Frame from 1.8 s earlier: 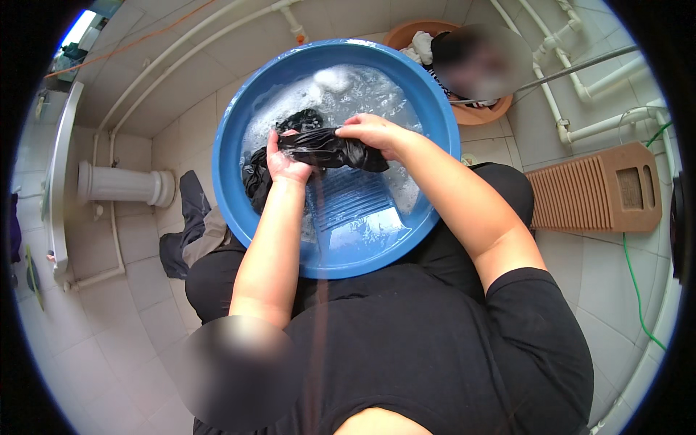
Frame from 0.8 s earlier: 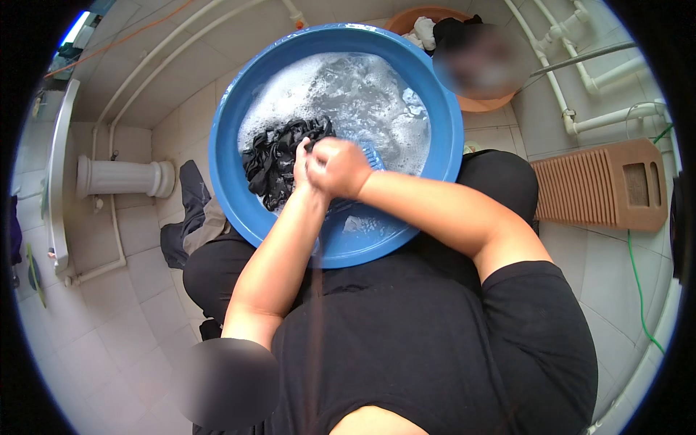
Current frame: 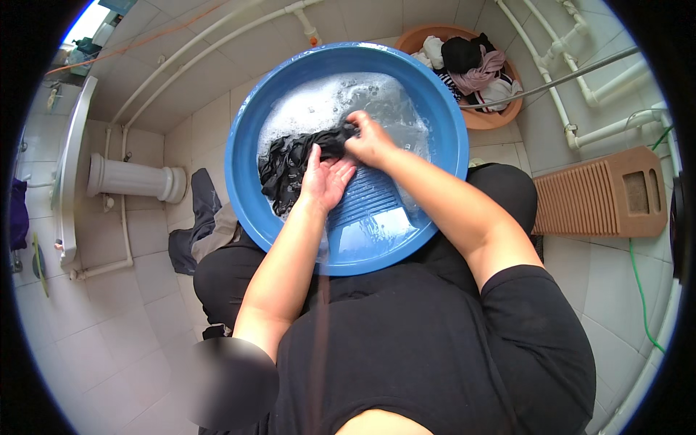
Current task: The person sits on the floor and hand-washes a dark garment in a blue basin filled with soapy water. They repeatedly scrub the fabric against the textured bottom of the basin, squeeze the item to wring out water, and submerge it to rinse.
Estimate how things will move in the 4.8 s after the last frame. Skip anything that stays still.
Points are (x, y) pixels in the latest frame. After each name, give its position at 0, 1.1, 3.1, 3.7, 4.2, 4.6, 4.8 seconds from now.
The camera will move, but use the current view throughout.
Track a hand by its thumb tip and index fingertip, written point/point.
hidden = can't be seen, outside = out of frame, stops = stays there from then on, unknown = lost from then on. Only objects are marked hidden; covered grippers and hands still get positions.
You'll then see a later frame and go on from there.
wet black garment: (296, 159) (318, 164) (327, 177) (356, 144) (343, 161) (342, 152) (329, 160)
left hand: (314, 143)/(346, 152) (368, 175)/(374, 173) (318, 152)/(328, 158) (330, 175)/(309, 151) (290, 149)/(301, 151) (326, 169)/(306, 164) (300, 144)/(312, 140)
right hand: (349, 138)/(349, 120) (338, 135)/(348, 147) (310, 204)/(320, 194) (399, 111)/(398, 96) (382, 138)/(393, 123) (368, 149)/(373, 130) (337, 157)/(332, 142)

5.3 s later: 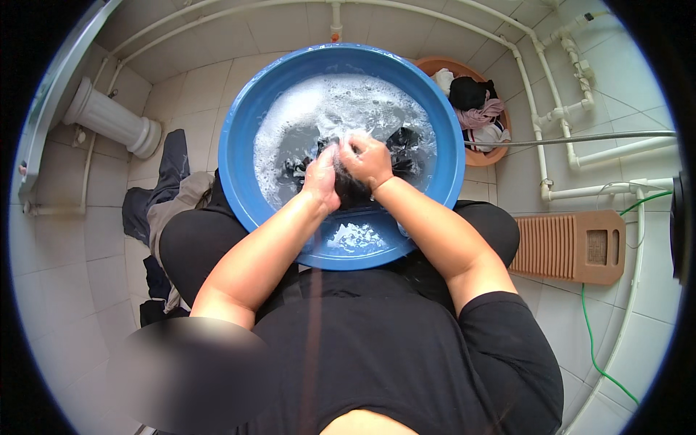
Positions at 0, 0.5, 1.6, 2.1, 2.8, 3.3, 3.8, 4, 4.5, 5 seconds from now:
wet black garment: (353, 179) (341, 138) (343, 152) (362, 165) (349, 165) (343, 166) (347, 167) (335, 187) (355, 162) (347, 156)
left hand: (331, 143)/(345, 145) (291, 106)/(307, 104) (327, 163)/(319, 142) (318, 141)/(333, 149) (300, 126)/(328, 132) (311, 141)/(315, 139) (317, 135)/(330, 147) (315, 137)/(333, 142) (315, 142)/(296, 126) (316, 166)/(309, 162)
right hand: (332, 152)/(340, 154) (382, 108)/(386, 120) (355, 157)/(364, 142) (301, 210)/(306, 192) (366, 120)/(368, 125) (349, 151)/(365, 140) (302, 208)/(299, 192) (334, 153)/(340, 153) (385, 131)/(394, 128) (385, 164)/(396, 160)

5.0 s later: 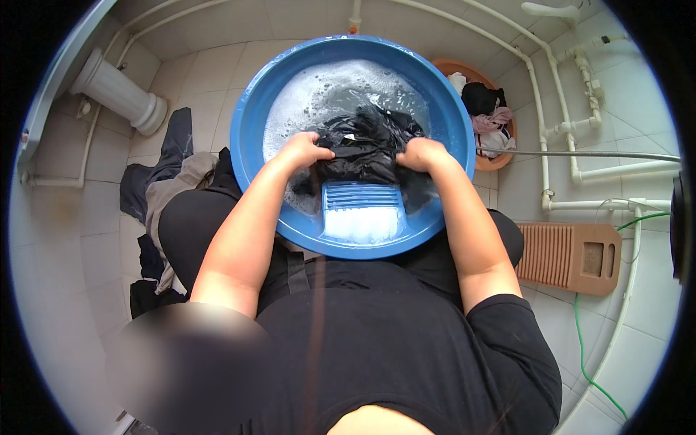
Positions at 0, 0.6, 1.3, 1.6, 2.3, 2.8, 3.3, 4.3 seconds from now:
wet black garment: (364, 147) (367, 149) (389, 160) (394, 161) (359, 121) (361, 122) (399, 140) (385, 130)
left hand: (333, 153)/(325, 149) (339, 150)/(334, 144) (326, 122)/(345, 132) (337, 125)/(350, 140) (328, 148)/(302, 141) (316, 109)/(332, 111) (346, 125)/(355, 131) (315, 121)/(321, 117)
right hand: (400, 159)/(410, 157) (390, 131)/(396, 120) (323, 168)/(332, 165) (332, 153)/(341, 160) (368, 129)/(382, 109) (348, 142)/(351, 125) (345, 129)/(349, 134) (347, 130)/(353, 118)

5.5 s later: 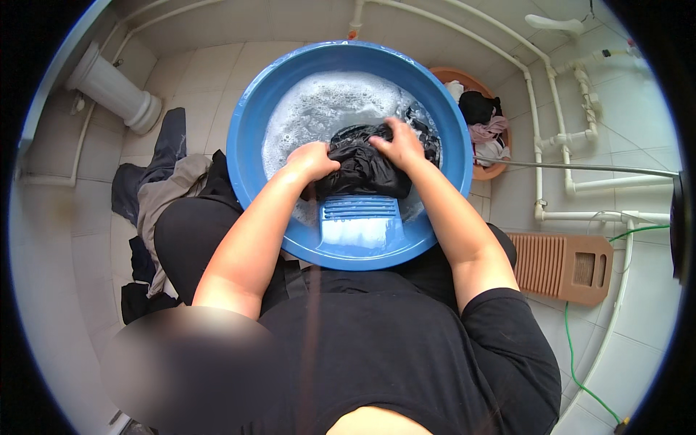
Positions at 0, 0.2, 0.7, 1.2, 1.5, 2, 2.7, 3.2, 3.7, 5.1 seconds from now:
wet black garment: (368, 163) (362, 163) (360, 188) (357, 158) (336, 147) (336, 136) (336, 146) (335, 147) (359, 144) (355, 162)
left hand: (337, 165)/(331, 150) (339, 137)/(347, 134) (339, 132)/(351, 138) (321, 106)/(328, 112) (291, 119)/(273, 115) (342, 166)/(344, 137) (306, 121)/(329, 121) (319, 125)/(342, 132) (341, 126)/(330, 120) (329, 135)/(343, 141)
right hand: (374, 142)/(387, 124) (373, 141)/(384, 131) (342, 139)/(347, 148) (375, 115)/(379, 125) (391, 149)/(401, 142) (384, 146)/(388, 125) (381, 157)/(388, 143) (307, 193)/(304, 171) (394, 123)/(403, 112) (318, 165)/(329, 168)

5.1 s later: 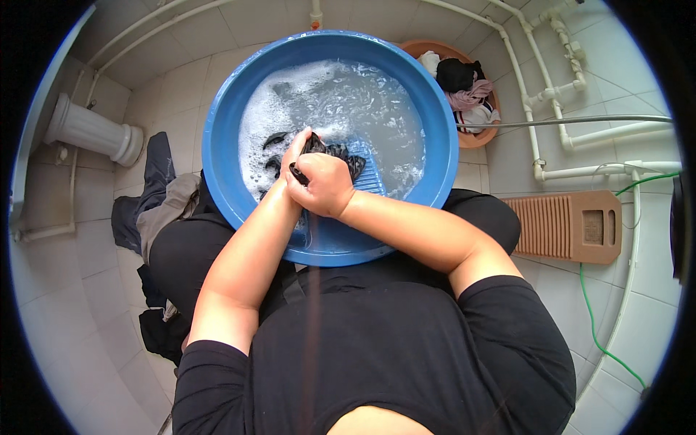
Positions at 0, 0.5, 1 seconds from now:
wet black garment: (332, 154) (332, 148) (320, 143)
left hand: (302, 131)/(317, 135) (307, 132)/(316, 130) (301, 127)/(314, 120)
right hand: (294, 165)/(306, 165) (365, 128)/(381, 126) (292, 189)/(301, 178)

